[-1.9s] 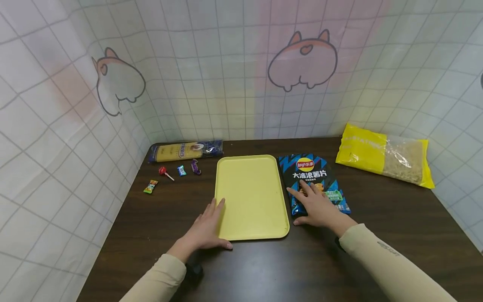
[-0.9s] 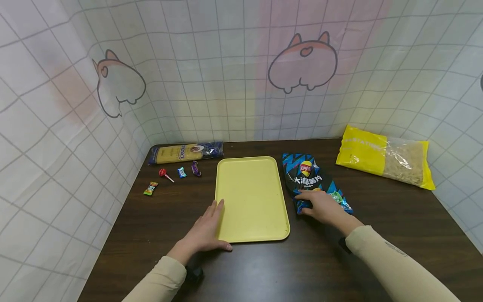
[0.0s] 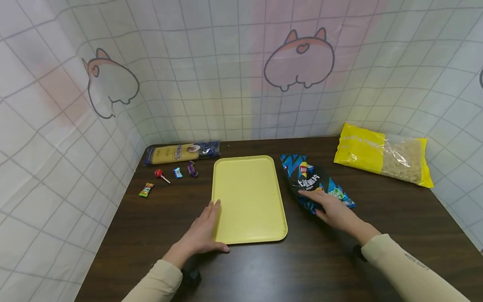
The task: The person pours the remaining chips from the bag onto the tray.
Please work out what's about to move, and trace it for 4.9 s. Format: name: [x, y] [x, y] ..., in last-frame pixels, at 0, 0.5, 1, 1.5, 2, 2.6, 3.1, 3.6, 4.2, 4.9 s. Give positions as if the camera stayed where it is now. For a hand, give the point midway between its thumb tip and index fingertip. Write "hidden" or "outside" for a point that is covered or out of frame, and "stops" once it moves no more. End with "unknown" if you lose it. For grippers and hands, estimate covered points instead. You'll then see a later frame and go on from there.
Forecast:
blue Lay's chip bag: [312, 184] [313, 185] [315, 181] [316, 181] [295, 179] [284, 182] [287, 174] [291, 173] stops
yellow plastic tray: [248, 198] [248, 198] [248, 198] [248, 198] [260, 195] stops
right hand: [305, 199] [306, 203] [314, 198] [317, 200] [307, 199] [299, 188] [301, 172] [304, 162] stops

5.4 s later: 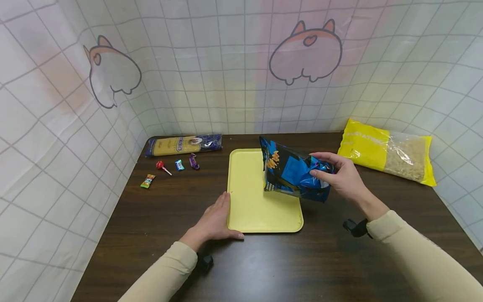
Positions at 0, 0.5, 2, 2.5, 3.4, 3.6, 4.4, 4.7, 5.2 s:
blue Lay's chip bag: [294, 172] [293, 169] [289, 167] [288, 167] [283, 164] [283, 166] [283, 163] [285, 164] [285, 158]
right hand: [308, 163] [303, 156] [298, 150] [295, 148] [290, 149] [290, 151] [288, 149] [289, 149] [291, 144]

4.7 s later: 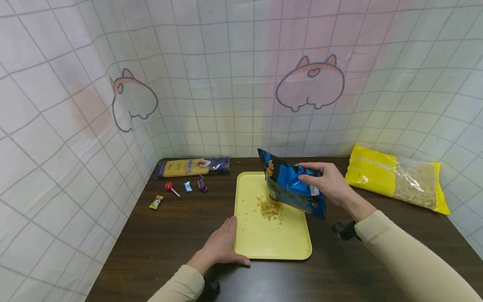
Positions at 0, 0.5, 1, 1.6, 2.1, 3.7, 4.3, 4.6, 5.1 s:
blue Lay's chip bag: [292, 185] [292, 179] [294, 178] [294, 187] [292, 195] [293, 193] [294, 186] [292, 186] [291, 195]

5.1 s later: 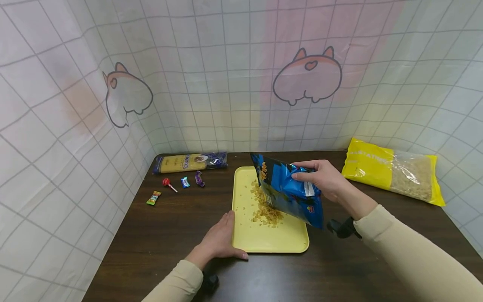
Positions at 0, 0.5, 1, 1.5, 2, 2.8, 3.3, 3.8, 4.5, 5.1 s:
blue Lay's chip bag: [288, 190] [286, 191] [287, 185] [286, 179] [286, 176] [290, 179] [287, 176] [289, 168] [296, 179] [301, 191]
right hand: [289, 170] [288, 169] [288, 164] [287, 159] [288, 154] [291, 154] [290, 150] [289, 147] [297, 150] [299, 159]

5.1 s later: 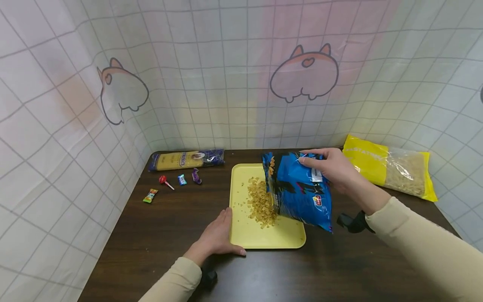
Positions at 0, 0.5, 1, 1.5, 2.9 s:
blue Lay's chip bag: [298, 188] [292, 175] [290, 168] [307, 164] [330, 192]
right hand: [296, 156] [292, 150] [293, 139] [314, 138] [311, 207]

